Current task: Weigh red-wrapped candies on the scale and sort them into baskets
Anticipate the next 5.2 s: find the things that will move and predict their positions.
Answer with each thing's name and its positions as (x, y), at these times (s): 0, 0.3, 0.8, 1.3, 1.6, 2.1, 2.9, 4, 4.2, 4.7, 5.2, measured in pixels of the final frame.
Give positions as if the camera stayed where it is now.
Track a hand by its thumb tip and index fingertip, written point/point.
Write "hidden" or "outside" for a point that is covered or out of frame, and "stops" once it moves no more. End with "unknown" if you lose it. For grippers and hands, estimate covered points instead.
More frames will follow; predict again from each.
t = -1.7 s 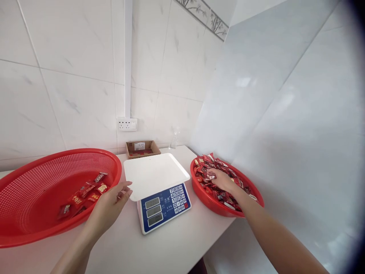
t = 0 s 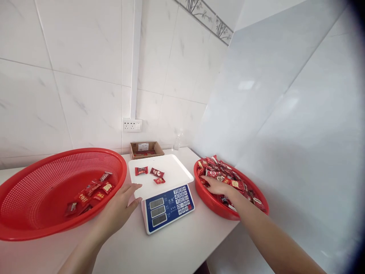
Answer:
handful of red and orange candies: hidden hidden (209, 180) (211, 170) (183, 165) (163, 165) (157, 167) (161, 172) (161, 172) hidden hidden
left hand: (140, 196)/(141, 186) (139, 195)/(141, 186) (139, 195)/(141, 185) (138, 196)/(140, 185) (140, 201)/(143, 188) (138, 204)/(141, 189) (138, 205)/(141, 189) (138, 197)/(141, 187) stops
right hand: (207, 187)/(199, 177) (209, 184)/(201, 180) (213, 184)/(205, 177) (211, 173)/(207, 169) (182, 170)/(179, 166) (158, 169)/(158, 162) (155, 163)/(154, 162) (171, 168)/(166, 167) (170, 170)/(164, 168) (153, 167)/(146, 164) (157, 171)/(150, 175)

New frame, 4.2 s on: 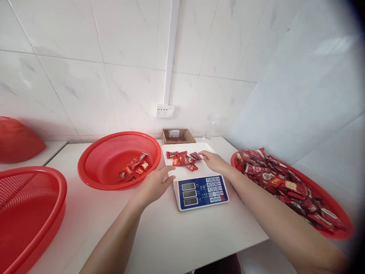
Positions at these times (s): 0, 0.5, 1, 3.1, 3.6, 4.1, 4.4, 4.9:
small red plastic basket: (120, 161) (120, 161) (120, 161) (118, 228) (100, 160) (117, 164) stops
left hand: (173, 176)/(175, 168) (173, 177)/(175, 169) (172, 177)/(175, 168) (62, 204)/(53, 177) (80, 187)/(100, 176) (120, 183)/(120, 171) (123, 188)/(122, 184) (125, 197)/(126, 188)
right hand: (202, 157)/(196, 155) (185, 152)/(178, 148) (189, 156)/(182, 159) unknown

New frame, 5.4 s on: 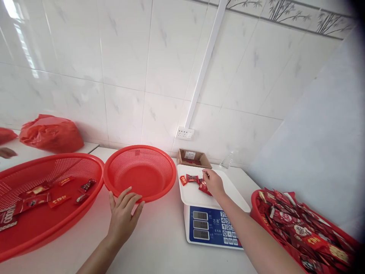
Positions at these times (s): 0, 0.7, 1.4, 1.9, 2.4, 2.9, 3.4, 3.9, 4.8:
handful of red-wrapped candies: (202, 184) (189, 179) (199, 178) (132, 174) stops
handful of red-wrapped candies: hidden hidden hidden hidden hidden hidden hidden (301, 218) (201, 183)
right hand: (205, 173)/(201, 171) (192, 173)/(196, 171) (194, 168)/(193, 169) (197, 181)/(199, 173) (192, 178)/(188, 171) (262, 212)/(260, 196) (284, 241)/(275, 223) (299, 213)/(291, 212) (208, 173)/(206, 170)

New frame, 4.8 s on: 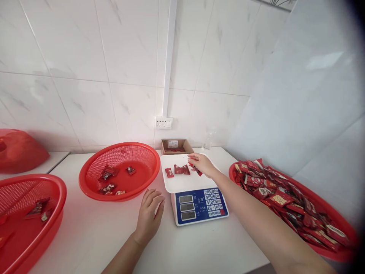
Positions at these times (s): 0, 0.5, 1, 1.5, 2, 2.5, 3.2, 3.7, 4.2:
bunch of red candy packets: hidden hidden hidden hidden hidden (275, 186) (253, 158) (197, 162) (198, 166)
right hand: (188, 159)/(186, 156) (181, 171)/(179, 162) (180, 169)/(180, 161) (180, 171)/(175, 167) (202, 166)/(197, 163) (270, 184)/(275, 177) (252, 155)/(251, 157) (197, 157)/(196, 154) (196, 161)/(195, 161)

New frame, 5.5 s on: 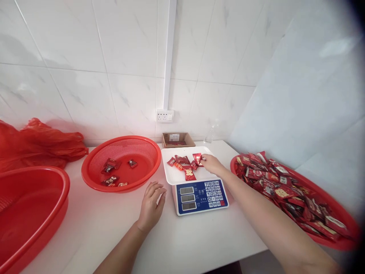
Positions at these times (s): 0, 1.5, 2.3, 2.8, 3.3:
bunch of red candy packets: (195, 164) (191, 170) stops
left hand: (163, 193)/(167, 192) (164, 193)/(167, 192) (163, 194)/(167, 192) (164, 193)/(167, 191) (204, 192)/(209, 189)
right hand: (202, 160)/(199, 162) (236, 166)/(231, 162) (253, 165)/(258, 158) (212, 211)/(209, 208) (211, 213)/(206, 210)

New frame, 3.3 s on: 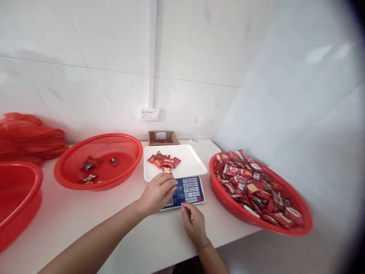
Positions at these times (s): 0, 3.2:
left hand: (176, 188)/(180, 186) (77, 198)/(86, 178)
right hand: (185, 208)/(181, 205) (179, 196)/(183, 186)

